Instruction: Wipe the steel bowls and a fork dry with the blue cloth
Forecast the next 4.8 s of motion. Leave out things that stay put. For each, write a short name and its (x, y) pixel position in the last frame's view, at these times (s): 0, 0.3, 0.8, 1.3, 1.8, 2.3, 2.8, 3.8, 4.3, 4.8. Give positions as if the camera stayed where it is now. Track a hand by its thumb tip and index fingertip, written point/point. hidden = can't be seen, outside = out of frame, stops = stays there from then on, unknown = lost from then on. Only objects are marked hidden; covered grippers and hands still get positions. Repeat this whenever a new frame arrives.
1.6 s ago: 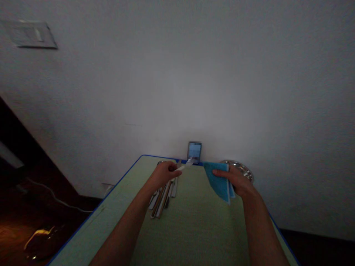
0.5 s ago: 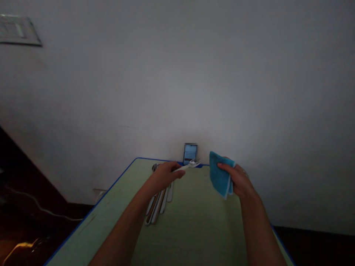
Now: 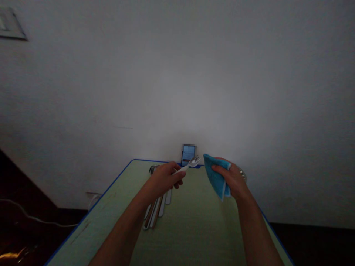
blue cloth: (217, 175) (214, 173) (199, 172) (198, 173) (198, 173) (198, 173) (200, 171) (202, 170) (198, 174) (198, 174)
right hand: (212, 166)/(211, 159) (207, 165)/(205, 160) (202, 174)/(193, 165) (200, 176)/(191, 165) (201, 175)/(192, 165) (202, 175)/(193, 165) (204, 174)/(195, 164) (206, 172)/(198, 161) (203, 176)/(192, 164) (205, 177)/(192, 165)

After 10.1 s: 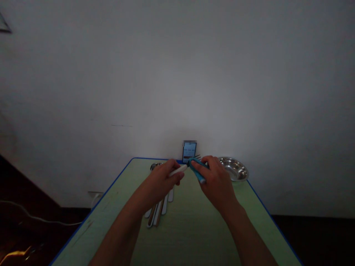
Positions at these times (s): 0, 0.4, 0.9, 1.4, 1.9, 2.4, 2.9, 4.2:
right hand: (204, 173)/(192, 161) (205, 170)/(196, 159) (208, 170)/(198, 157) (203, 174)/(190, 162) (204, 173)/(192, 161) (205, 170)/(195, 160) (208, 171)/(198, 159) (203, 174)/(191, 163)

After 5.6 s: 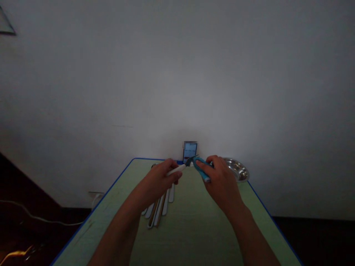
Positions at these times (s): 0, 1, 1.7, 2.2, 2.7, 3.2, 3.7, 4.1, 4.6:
left hand: (181, 171)/(179, 174) (181, 175)/(176, 173) (177, 173)/(175, 172) (178, 169)/(177, 176) (178, 169)/(174, 181) (180, 165)/(178, 175) (181, 165)/(180, 176) (180, 165)/(177, 178) (179, 167)/(174, 179)
right hand: (208, 173)/(197, 161) (209, 171)/(199, 159) (208, 171)/(199, 158) (208, 170)/(200, 158) (209, 170)/(200, 157) (205, 172)/(191, 161) (202, 174)/(189, 163) (203, 173)/(190, 162) (207, 172)/(192, 161)

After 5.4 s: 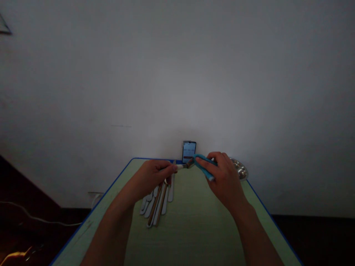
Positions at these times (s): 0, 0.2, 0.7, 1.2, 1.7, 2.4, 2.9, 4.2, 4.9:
right hand: (211, 170)/(197, 158) (211, 170)/(197, 158) (211, 170)/(198, 157) (214, 171)/(199, 157) (204, 172)/(192, 161) (203, 173)/(190, 162) (204, 172)/(192, 161) (211, 169)/(197, 158) (202, 172)/(190, 162)

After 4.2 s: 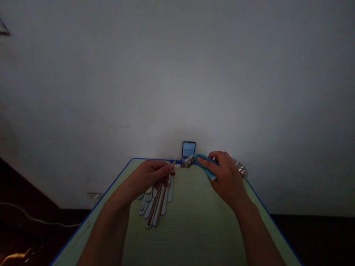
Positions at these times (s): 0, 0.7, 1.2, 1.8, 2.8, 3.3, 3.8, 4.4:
blue cloth: (206, 167) (200, 170) (200, 170) (203, 169) (206, 167) (202, 170) stops
left hand: (176, 166)/(171, 180) (178, 162)/(175, 175) (179, 163)/(176, 176) (177, 164)/(174, 176) (174, 166)/(171, 179) (177, 162)/(176, 174) (179, 162)/(177, 174) (178, 162)/(174, 176)
right hand: (211, 169)/(198, 158) (203, 172)/(190, 161) (202, 172)/(190, 161) (204, 171)/(193, 160) (211, 168)/(198, 157) (204, 171)/(192, 160) stops

